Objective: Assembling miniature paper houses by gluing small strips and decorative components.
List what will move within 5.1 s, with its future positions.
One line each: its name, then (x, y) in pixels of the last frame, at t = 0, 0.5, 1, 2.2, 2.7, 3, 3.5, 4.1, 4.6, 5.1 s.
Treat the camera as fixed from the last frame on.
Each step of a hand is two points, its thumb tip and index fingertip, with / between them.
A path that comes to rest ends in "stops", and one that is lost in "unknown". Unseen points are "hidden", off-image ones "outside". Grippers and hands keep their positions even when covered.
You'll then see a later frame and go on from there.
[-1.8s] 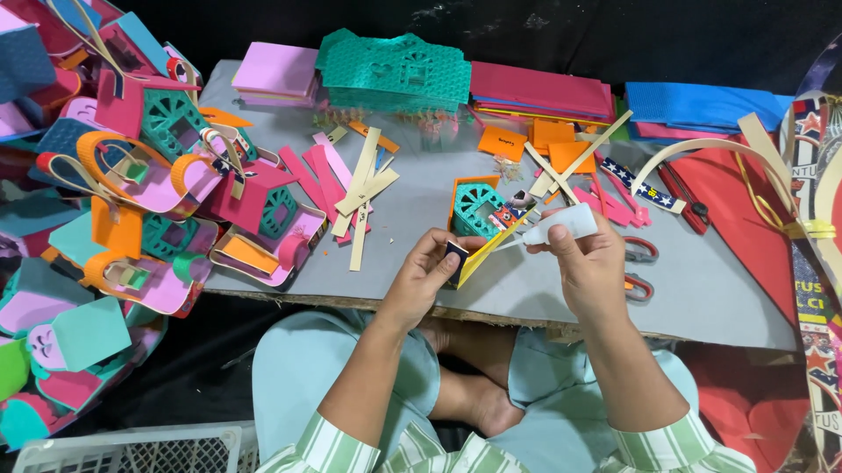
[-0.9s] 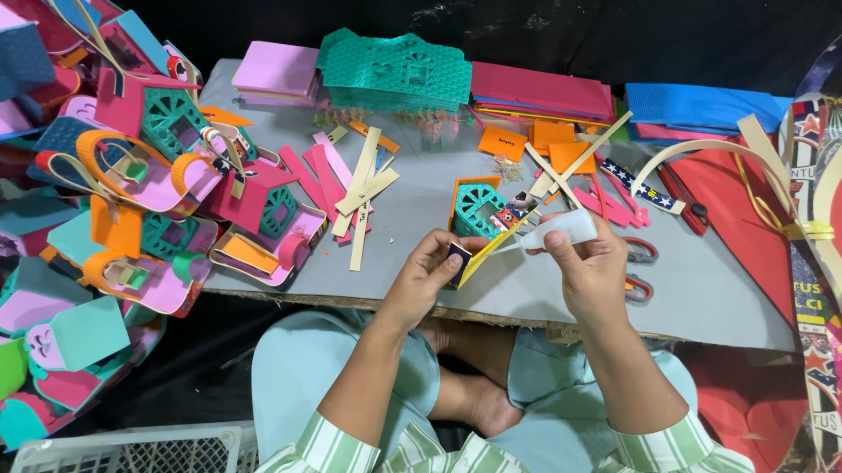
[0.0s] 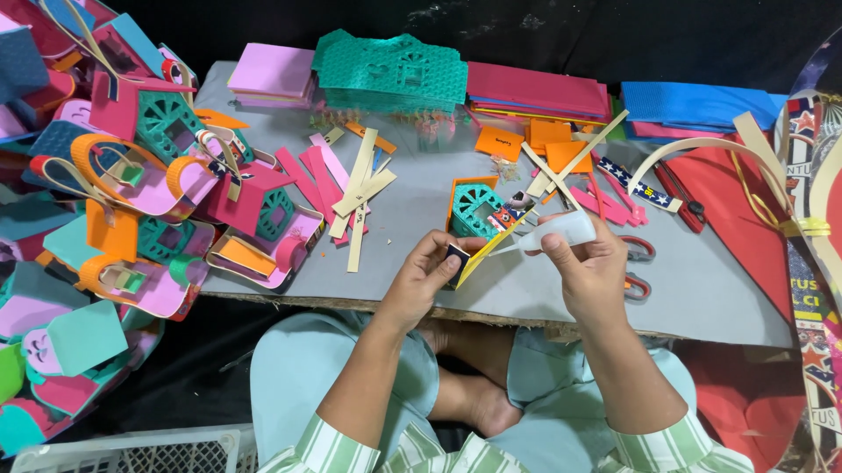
white glue bottle: (560, 231) (569, 228) (576, 226) (600, 207) (566, 207) (560, 209) (560, 209) (560, 209) (560, 209) (575, 199)
right hand: (543, 232)/(545, 218) (552, 230)/(553, 217) (558, 226)/(561, 212) (584, 206)/(597, 188) (555, 213)/(578, 187) (553, 219)/(597, 178) (496, 230)/(493, 210) (485, 235)/(483, 217) (579, 217)/(606, 181) (565, 204)/(572, 183)

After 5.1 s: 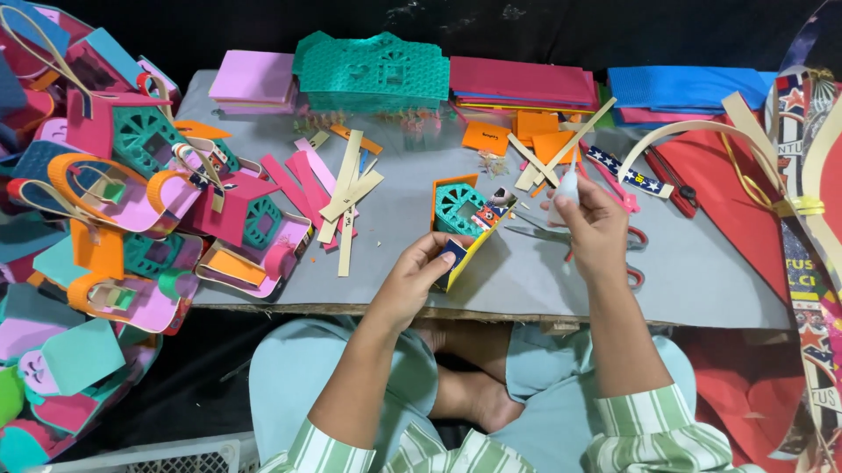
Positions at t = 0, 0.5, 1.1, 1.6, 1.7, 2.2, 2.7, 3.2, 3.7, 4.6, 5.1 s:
white glue bottle: (567, 192) (580, 227) (571, 226) (568, 228) (567, 228) (595, 216) (571, 193) (552, 193) stops
right hand: (558, 197)/(564, 175) (560, 233)/(570, 213) (558, 229)/(558, 216) (553, 229)/(555, 215) (551, 229)/(553, 214) (583, 215)/(585, 200) (566, 196)/(578, 179) (556, 198)/(603, 164) (482, 246)/(468, 235) (474, 243)/(464, 239) (462, 245)/(463, 236)

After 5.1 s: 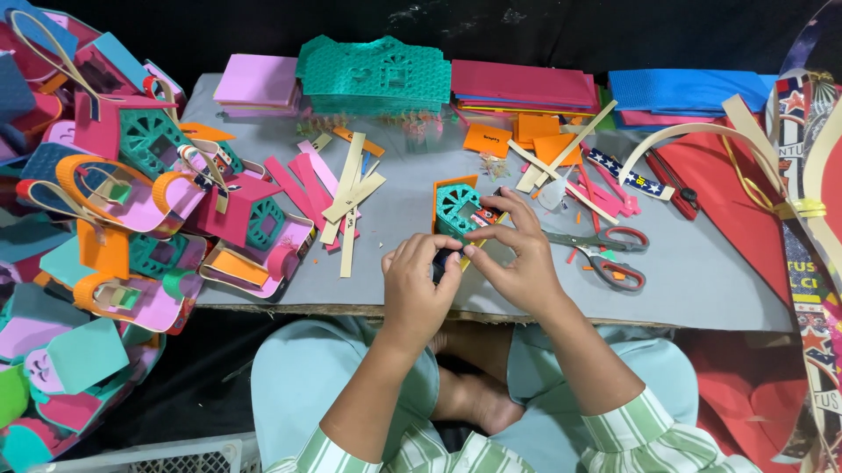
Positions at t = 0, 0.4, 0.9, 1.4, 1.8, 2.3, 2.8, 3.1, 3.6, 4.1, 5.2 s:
miniature teal house with orange roof and yellow base: (463, 221) (464, 221) (463, 224) (470, 224) (476, 218) (478, 218) (479, 200) (464, 194) (465, 197) (475, 191) (466, 190)
left hand: (456, 257)/(461, 250) (456, 257)/(459, 251) (467, 277)/(466, 261) (476, 271)/(471, 258) (476, 287)/(476, 254) (489, 300)/(463, 244) (455, 258)/(411, 215) (437, 245)/(419, 198) (433, 252)/(400, 200) (439, 247)/(412, 202) (425, 247)/(419, 216)
right hand: (465, 246)/(465, 237) (464, 247)/(465, 237) (469, 248)/(470, 232) (507, 222)/(507, 193) (508, 229)/(514, 191) (536, 217)/(549, 179) (508, 228)/(528, 210) (499, 242)/(502, 235) (494, 247)/(503, 225) (496, 246)/(508, 218) (617, 226)/(621, 217)

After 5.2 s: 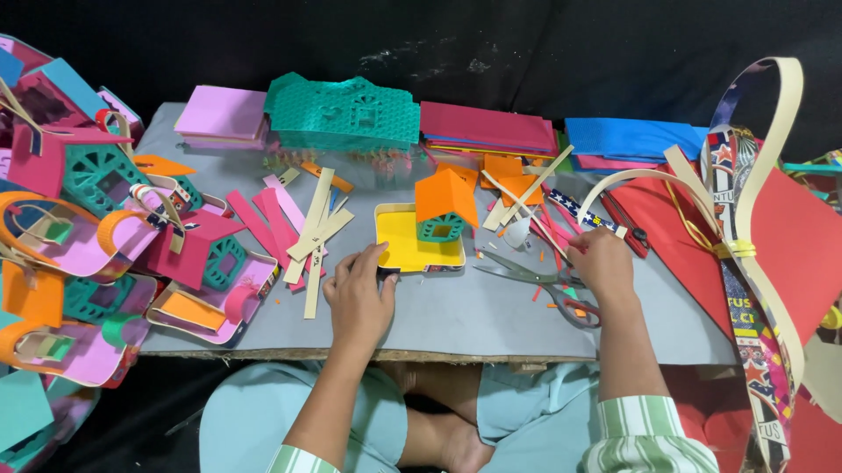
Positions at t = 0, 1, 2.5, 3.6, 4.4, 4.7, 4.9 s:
pink foam strip: (555, 236) (510, 232) (430, 264) (416, 258) (422, 262) stops
left hand: (391, 278)/(385, 246) (389, 268)/(382, 236) (437, 275)/(430, 248) (430, 269)/(420, 243) (432, 275)/(426, 249) stops
right hand: (571, 254)/(573, 245) (533, 243)/(539, 233) (532, 247)/(558, 228) (507, 228)/(518, 215) (523, 221)/(515, 217) stops

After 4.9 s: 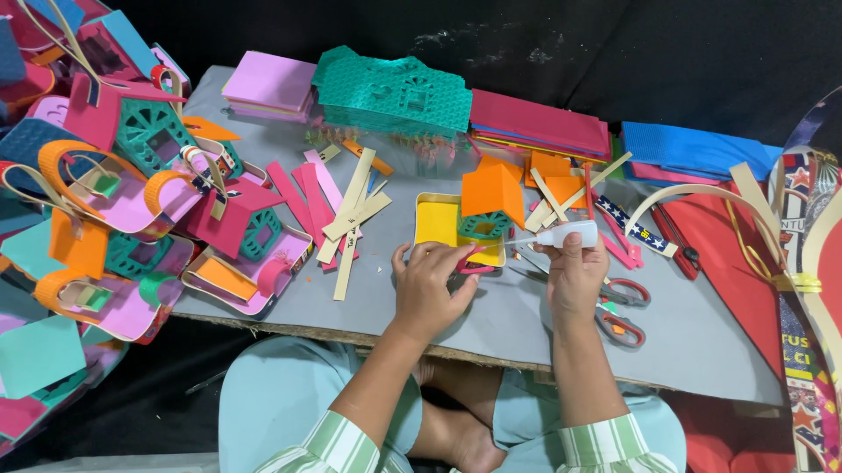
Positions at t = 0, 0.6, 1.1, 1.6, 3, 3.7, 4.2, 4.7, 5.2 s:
white glue bottle: (570, 235) (576, 235) (570, 235) (576, 239) (573, 240) (571, 240) (588, 239) (570, 243) (571, 242)
right hand: (578, 229)/(568, 224) (586, 229)/(575, 224) (578, 228)/(570, 225) (586, 232)/(575, 231) (583, 234)/(571, 229) (579, 237)/(566, 230) (602, 235)/(585, 230) (578, 239)/(566, 233) (579, 237)/(567, 232)

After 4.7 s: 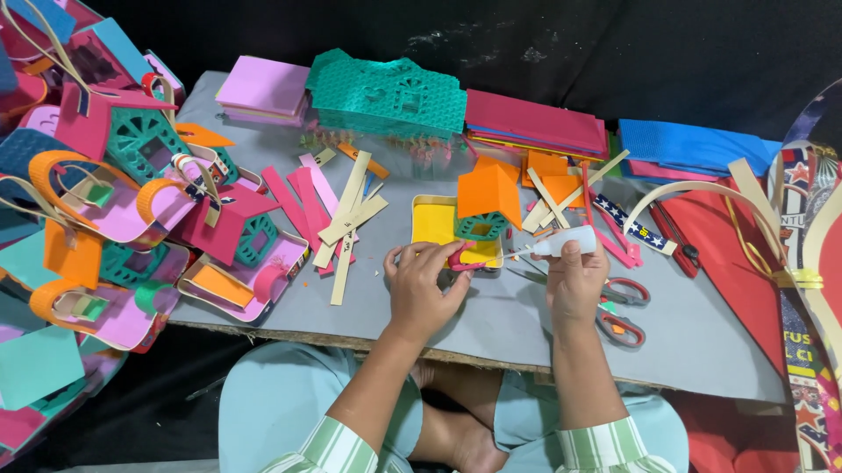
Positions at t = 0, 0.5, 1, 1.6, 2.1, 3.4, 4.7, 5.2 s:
white glue bottle: (567, 242) (567, 241) (597, 227) (555, 239) stops
pink foam strip: (459, 260) (460, 261) (453, 260) (446, 257) (439, 250) (445, 251) (446, 257) (446, 257)
left hand: (472, 273)/(463, 244) (472, 274)/(462, 245) (468, 273)/(459, 243) (463, 269)/(446, 233) (454, 261)/(432, 223) (436, 261)/(437, 244) (437, 268)/(436, 252) (437, 267)/(439, 253)
right hand: (575, 237)/(563, 232) (575, 236)/(564, 231) (593, 231)/(606, 220) (540, 253)/(584, 211) (460, 278)/(446, 270) (461, 257)/(454, 246) stops

